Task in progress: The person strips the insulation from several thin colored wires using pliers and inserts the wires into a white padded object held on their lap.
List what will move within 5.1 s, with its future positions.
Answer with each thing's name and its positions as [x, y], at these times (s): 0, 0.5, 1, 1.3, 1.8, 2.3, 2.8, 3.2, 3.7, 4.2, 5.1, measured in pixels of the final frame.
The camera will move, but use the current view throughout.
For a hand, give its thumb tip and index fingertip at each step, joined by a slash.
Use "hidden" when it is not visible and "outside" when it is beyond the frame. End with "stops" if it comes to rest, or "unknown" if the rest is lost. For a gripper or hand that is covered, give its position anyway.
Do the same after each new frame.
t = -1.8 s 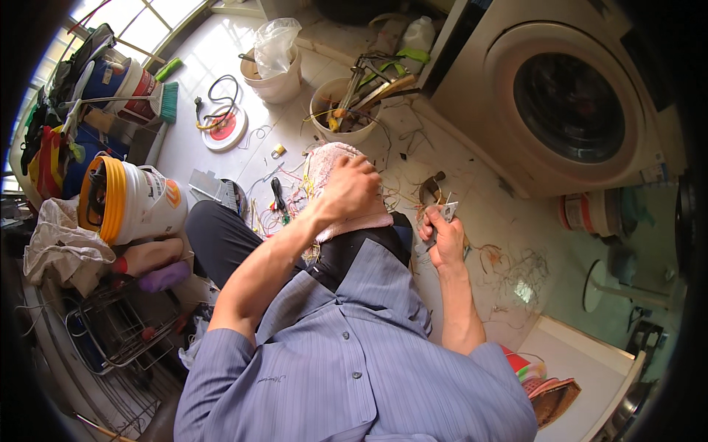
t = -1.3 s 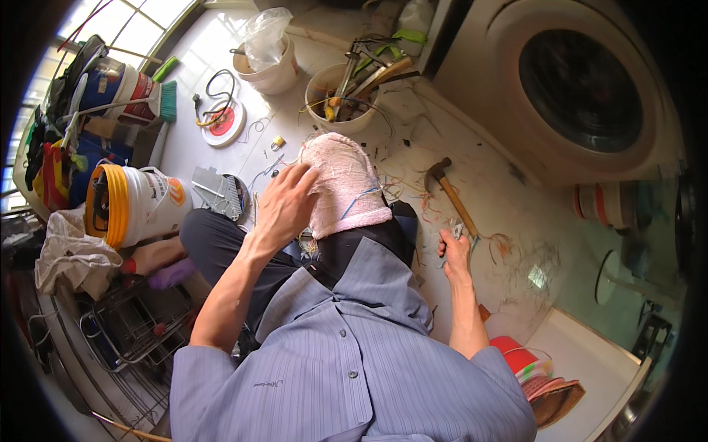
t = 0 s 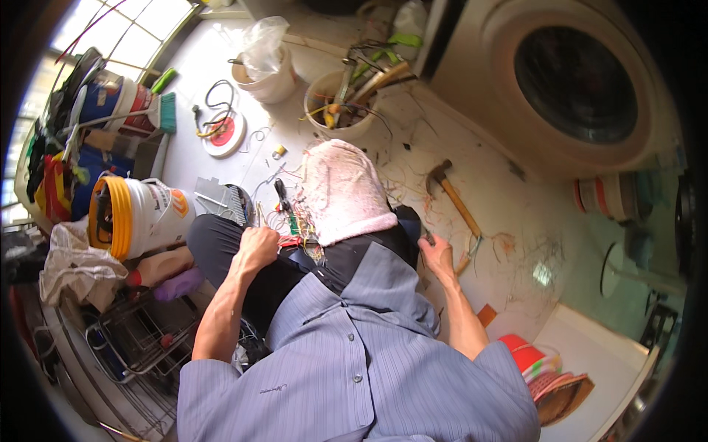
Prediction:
flat dark metal blade: [427, 235] [364, 166] [324, 195] [330, 191] [340, 194] [334, 183] [348, 156] [363, 136] [368, 156] [341, 179] [346, 172]
thin yellow wire: [316, 110] [316, 110] [316, 110] [316, 110] [327, 110] [341, 75] [319, 155] [334, 172] [343, 154] [349, 156] [308, 211]
left hand: [274, 248]/[269, 243] [334, 201]/[333, 196] [300, 188]/[303, 182] [313, 123]/[315, 120] [321, 119]/[322, 118] [332, 89]/[335, 95] [312, 154]/[318, 164] [322, 192]/[326, 199] [330, 184]/[332, 194] [333, 183]/[334, 189] [295, 252]/[298, 260]
right hand: [421, 241]/[424, 239] [357, 170]/[363, 162] [335, 193]/[328, 185] [338, 189]/[332, 178] [348, 192]/[342, 178] [342, 190]/[337, 171] [327, 158]/[333, 155] [348, 140]/[351, 151] [374, 161]/[374, 148] [348, 181]/[344, 172] [351, 177]/[348, 168]

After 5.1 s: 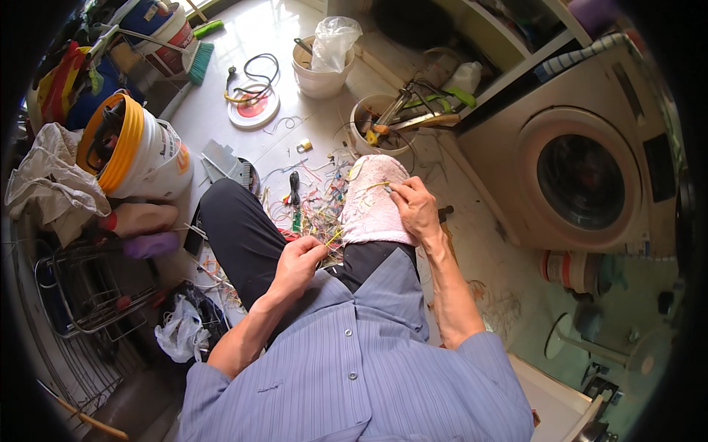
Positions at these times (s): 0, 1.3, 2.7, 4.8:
flat dark metal blade: [389, 189] [429, 171] [386, 193] [387, 194]
thin yellow wire: [352, 212] [358, 205] [379, 191] [391, 188]
left hand: [326, 247]/[326, 256] [353, 213]/[352, 221] [365, 221]/[361, 226] [376, 196]/[376, 207]
right hand: [393, 194]/[392, 186] [417, 180]/[416, 187] [390, 196]/[390, 188] [392, 199]/[394, 192]

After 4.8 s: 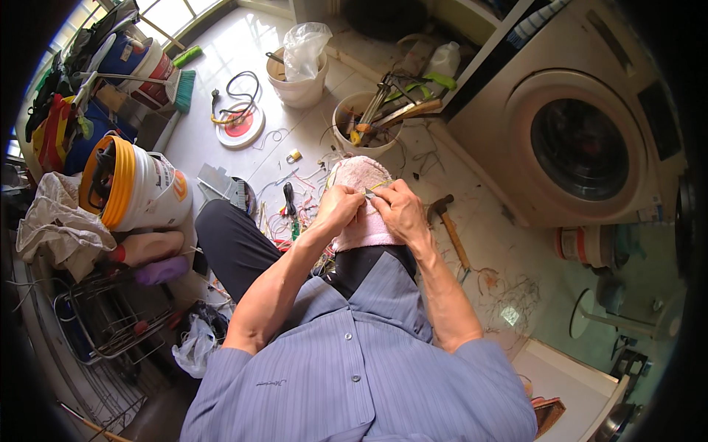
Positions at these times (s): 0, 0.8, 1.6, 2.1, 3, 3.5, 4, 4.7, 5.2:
flat dark metal blade: [371, 194] [373, 195] [353, 217] [336, 224] [343, 225] [374, 205] [358, 259] [330, 228] [385, 229]
thin yellow wire: [374, 188] [360, 204] [313, 237] [335, 264] [313, 237] [327, 228] [301, 247] [295, 212] [347, 229]
left hand: [360, 199]/[362, 209] [338, 226]/[336, 228] [305, 239]/[313, 247] [311, 232]/[321, 233] [286, 219]/[296, 222] [296, 230]/[303, 236] [243, 212]/[251, 215] [267, 209]/[278, 210] [275, 188]/[284, 186]
right hand: [376, 199]/[377, 191] [376, 201]/[377, 193] [337, 237]/[337, 236] [323, 237]/[323, 245] [323, 232]/[320, 238] [353, 201]/[352, 207] [346, 262]/[350, 262] [314, 226]/[313, 212] [363, 236]/[362, 238]

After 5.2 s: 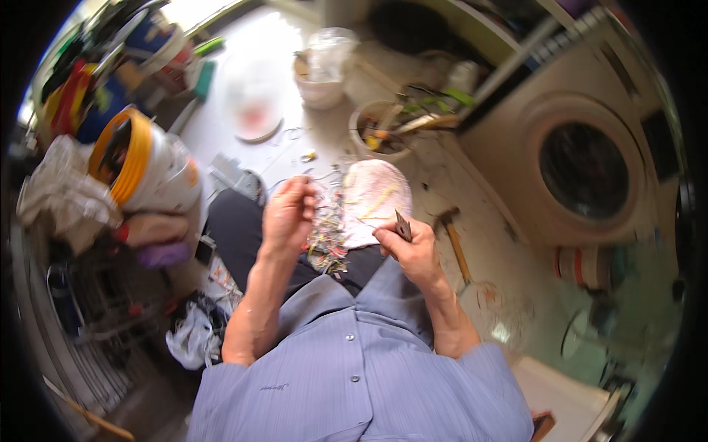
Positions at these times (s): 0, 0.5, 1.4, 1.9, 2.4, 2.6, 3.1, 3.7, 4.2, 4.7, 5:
flat dark metal blade: [403, 227] [458, 295] [426, 229] [411, 154] [389, 142] [391, 142] [400, 148] [394, 178] [383, 183] stops
thin black wire: hidden hidden hidden [389, 143] [378, 139] [380, 139] [373, 142] [380, 176] stops
left hand: [297, 179]/[306, 179] [324, 212]/[326, 217] [335, 236]/[329, 234] [332, 247]/[332, 242] [335, 250]/[332, 248] [337, 247]/[333, 245] [352, 158]/[352, 142] [366, 195]/[363, 195] [373, 190]/[368, 191] [371, 193]/[368, 196] [368, 200]/[368, 206]
right hand: [382, 232]/[380, 234] [463, 289]/[460, 293] [422, 230]/[422, 234] [409, 155]/[411, 156] [393, 143]/[393, 138] [397, 146]/[396, 141] [401, 147]/[399, 140] [395, 186]/[396, 176] [387, 186]/[387, 179] stops

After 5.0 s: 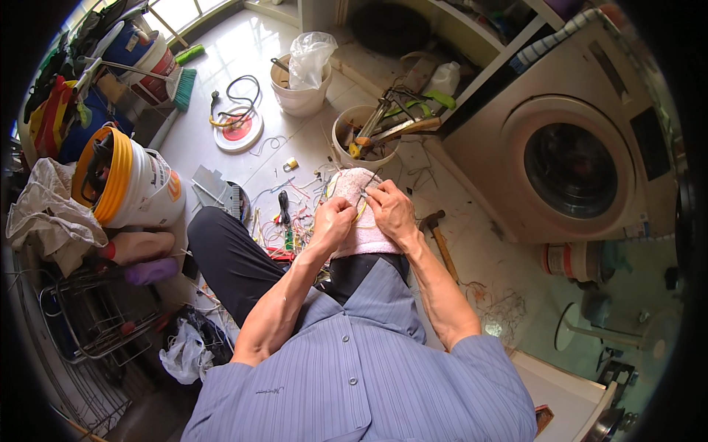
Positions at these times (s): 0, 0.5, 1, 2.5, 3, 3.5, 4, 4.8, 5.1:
flat dark metal blade: [366, 194] [370, 189] [380, 181] [368, 191] [372, 187] [375, 189] [384, 185] [393, 162] [396, 175]
thin black wire: [368, 183] [359, 200] [366, 189] [349, 216] [334, 235] [335, 235] [330, 217] [338, 203] [371, 173]
left hand: [352, 211]/[353, 217] [344, 223]/[340, 225] [351, 207]/[349, 210] [327, 246]/[326, 249] [303, 279]/[302, 279] [312, 278]/[313, 262] [297, 247]/[303, 239] [292, 243]/[293, 232] [353, 200]/[352, 184]
right hand: [370, 198]/[369, 192] [372, 195]/[371, 187] [382, 188]/[382, 181] [372, 197]/[371, 189] [375, 193]/[376, 187] [379, 193]/[378, 186] [368, 187]/[368, 188] [377, 173]/[379, 171] [384, 175]/[387, 170]

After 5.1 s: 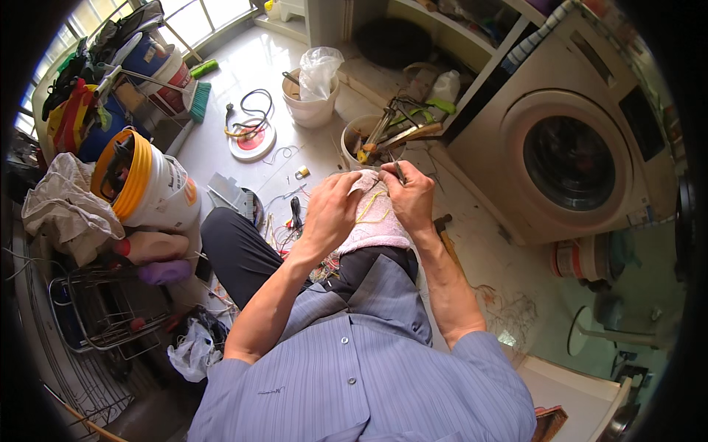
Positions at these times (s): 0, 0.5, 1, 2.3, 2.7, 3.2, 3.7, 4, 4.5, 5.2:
flat dark metal blade: [397, 170] [398, 178] [405, 172] [374, 193] [373, 193] [375, 190] [351, 191] [363, 181] [398, 161] [394, 152]
thin black wire: [374, 169] [375, 188] [378, 193] [372, 188] [364, 196] [353, 203] [315, 163] [306, 171] [411, 181] [384, 146]
left hand: [357, 194]/[357, 180] [364, 203]/[365, 205] [365, 206]/[365, 212] [359, 196]/[359, 199] [352, 208]/[351, 209] [331, 222]/[332, 230] [301, 142]/[309, 145] [276, 147]/[283, 148] [336, 198]/[335, 188] [361, 214]/[360, 217]
right hand: [385, 171]/[388, 166] [385, 180]/[386, 177] [391, 178]/[394, 179] [378, 196]/[376, 191] [379, 197]/[378, 191] [380, 195]/[380, 189] [336, 201]/[330, 197] [351, 195]/[349, 195] [395, 181]/[395, 180] [406, 163]/[404, 163]

